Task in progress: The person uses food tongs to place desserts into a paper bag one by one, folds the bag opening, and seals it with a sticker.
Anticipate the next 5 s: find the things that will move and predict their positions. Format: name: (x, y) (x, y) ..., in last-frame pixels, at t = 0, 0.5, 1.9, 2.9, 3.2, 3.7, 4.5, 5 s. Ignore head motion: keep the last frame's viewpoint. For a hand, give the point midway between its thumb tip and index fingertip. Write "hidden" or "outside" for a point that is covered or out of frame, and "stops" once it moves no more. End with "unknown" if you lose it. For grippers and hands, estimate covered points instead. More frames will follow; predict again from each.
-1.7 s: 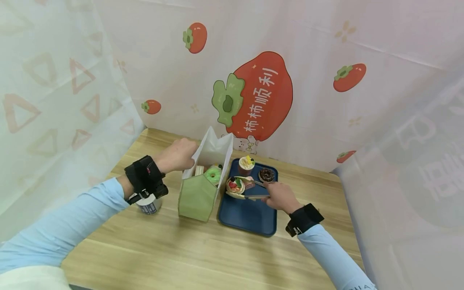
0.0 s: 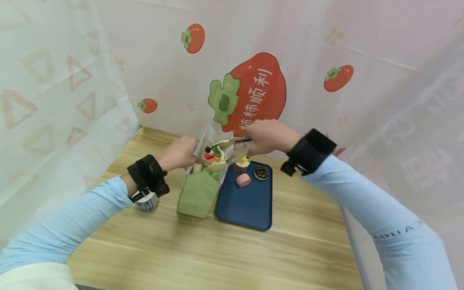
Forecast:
metal tongs with cream tips: (236, 149) (215, 154) (276, 156) (259, 194) (262, 191) (275, 175) (250, 148) (225, 150)
fruit-topped cream tart: (213, 155) (205, 165) hidden hidden hidden hidden hidden hidden
pink macaron: (243, 180) (243, 180) (243, 180) (243, 180) (248, 176) (257, 164) (226, 142) (214, 154)
right hand: (245, 150) (223, 149) (287, 170) (263, 204) (266, 200) (284, 184) (263, 153) (233, 146)

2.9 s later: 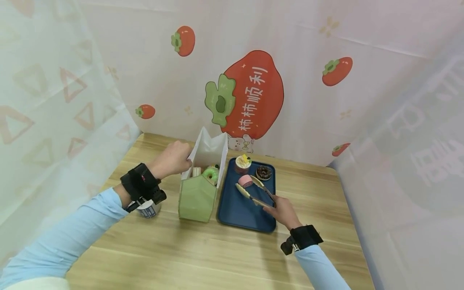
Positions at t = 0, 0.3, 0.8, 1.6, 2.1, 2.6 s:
metal tongs with cream tips: (260, 196) (263, 193) (274, 176) (245, 150) (219, 153) (217, 148)
pink macaron: (245, 180) (248, 178) (253, 167) (219, 146) (208, 158) (206, 169)
right hand: (264, 206) (267, 202) (284, 186) (258, 155) (226, 149) (224, 144)

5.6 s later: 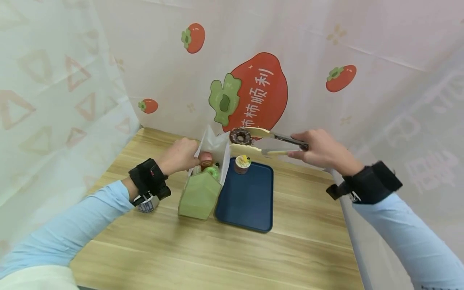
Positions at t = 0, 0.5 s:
metal tongs with cream tips: (268, 144) (225, 144)
chocolate sprinkle donut: (241, 137) (210, 153)
right hand: (286, 148) (237, 136)

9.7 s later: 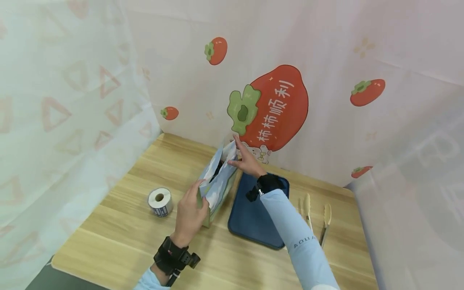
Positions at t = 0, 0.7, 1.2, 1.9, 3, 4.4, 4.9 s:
landscape-print paper bag: (218, 181) (214, 188) (228, 208) (261, 255) (260, 253) (257, 246) (248, 246)
left hand: (201, 190) (187, 187) (194, 188) (235, 232) (241, 242) (242, 233) (228, 228)
right hand: (227, 148) (225, 157) (255, 185) (296, 250) (281, 256) (294, 250) (277, 250)

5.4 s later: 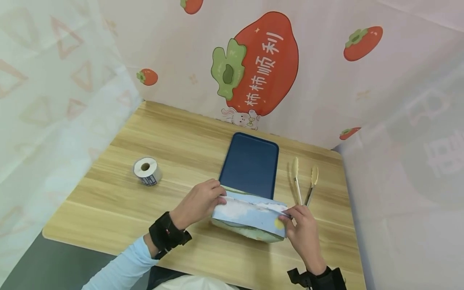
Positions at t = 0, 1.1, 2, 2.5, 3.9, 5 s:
left hand: (221, 201) (137, 174) (137, 178) stops
right hand: (278, 218) (149, 166) (146, 177) stops

